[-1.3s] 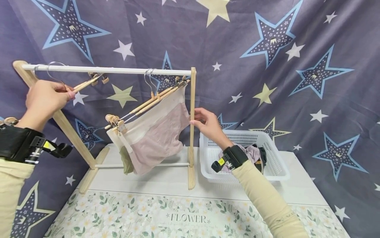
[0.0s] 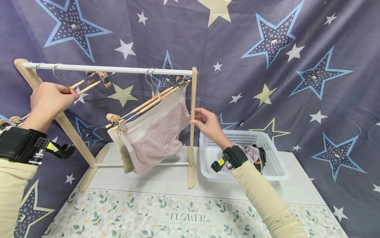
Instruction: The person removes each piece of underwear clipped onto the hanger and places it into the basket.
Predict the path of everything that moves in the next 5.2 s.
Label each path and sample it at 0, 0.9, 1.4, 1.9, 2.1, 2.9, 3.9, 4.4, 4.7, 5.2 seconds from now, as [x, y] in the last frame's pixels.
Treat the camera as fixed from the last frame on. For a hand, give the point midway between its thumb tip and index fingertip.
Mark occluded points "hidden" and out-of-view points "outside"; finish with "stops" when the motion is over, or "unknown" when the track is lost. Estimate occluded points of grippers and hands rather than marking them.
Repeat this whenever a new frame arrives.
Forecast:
wooden clip hanger: [74, 96] [60, 105] stops
wooden clip hanger: [155, 103] [155, 103] [155, 103] [157, 101] [158, 101] [161, 99] [162, 101] [162, 95] [159, 95] [150, 99]
pink underwear with cream waistband: [157, 135] [157, 135] [157, 135] [157, 135] [157, 135] [159, 133] [160, 132] [159, 133] [156, 132] [147, 136]
left hand: [70, 93] [73, 63] [136, 85] [147, 98] [147, 101] [152, 102] [153, 101] [157, 98] [155, 96] [145, 100]

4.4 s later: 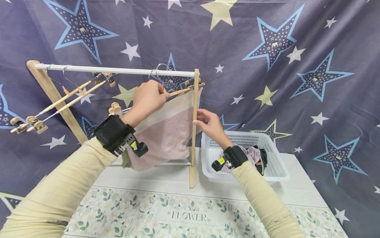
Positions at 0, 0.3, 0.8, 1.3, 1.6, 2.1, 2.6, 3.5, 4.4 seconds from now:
wooden clip hanger: [166, 96] [163, 95] [153, 99] [146, 106] [144, 110] [148, 120] [161, 132] [192, 148] [192, 147]
pink underwear with cream waistband: [161, 132] [159, 131] [150, 135] [143, 142] [141, 147] [145, 154] [158, 164] [189, 177] [189, 176]
left hand: [160, 98] [158, 96] [149, 100] [143, 107] [142, 111] [147, 121] [158, 133] [187, 148] [189, 146]
right hand: [187, 117] [186, 117] [186, 117] [187, 116] [187, 116] [187, 117] [191, 112] [221, 128] [226, 143]

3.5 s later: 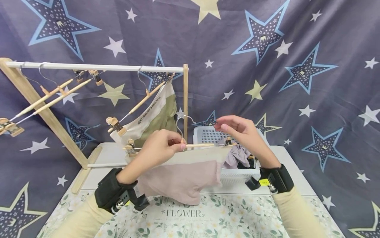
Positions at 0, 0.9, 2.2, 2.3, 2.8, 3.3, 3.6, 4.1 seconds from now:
right hand: [212, 124] [217, 139] [219, 140] stops

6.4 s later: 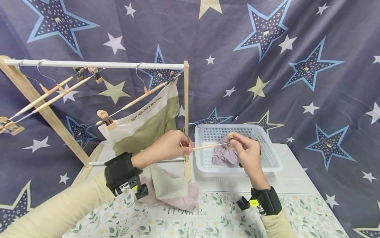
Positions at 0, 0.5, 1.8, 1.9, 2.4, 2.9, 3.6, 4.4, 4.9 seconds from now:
pink underwear with cream waistband: [169, 190] [169, 194] [168, 200] [168, 200] [164, 203] [161, 204] [161, 206] [167, 210] [167, 210]
left hand: [184, 150] [187, 157] [192, 147] [192, 147] [191, 149] stops
right hand: [222, 137] [220, 132] [175, 173] [172, 178] [161, 191] [158, 196] [161, 197] [163, 193] [163, 192]

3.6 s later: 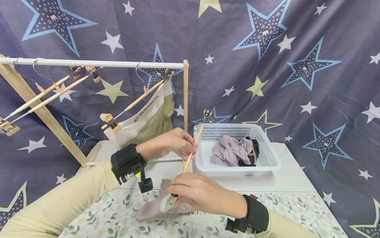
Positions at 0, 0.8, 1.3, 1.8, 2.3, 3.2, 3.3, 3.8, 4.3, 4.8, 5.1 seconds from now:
wooden clip hanger: [192, 153] [192, 153] [192, 153] [192, 153] [192, 152] [192, 151] [192, 151] [191, 151] [190, 150] [189, 148] [186, 147]
pink underwear with cream waistband: [161, 206] [167, 210] [167, 211] [167, 211] [169, 213] [171, 216] stops
right hand: [161, 197] [163, 194] [163, 193] [164, 191] [164, 190] [162, 193] [162, 193] [160, 193] [160, 193] [172, 178] [179, 174]

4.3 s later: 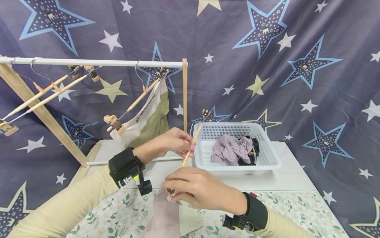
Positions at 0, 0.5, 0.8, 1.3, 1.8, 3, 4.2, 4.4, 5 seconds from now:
wooden clip hanger: [190, 149] [188, 147] [185, 146] [183, 146] [178, 144] [167, 145] [168, 147] stops
left hand: [188, 148] [186, 147] [184, 145] [181, 146] [175, 145] [164, 145] [165, 147] stops
right hand: [159, 193] [172, 178] [178, 174] [177, 182] [173, 196] [169, 212] [177, 211] [175, 208] [172, 202]

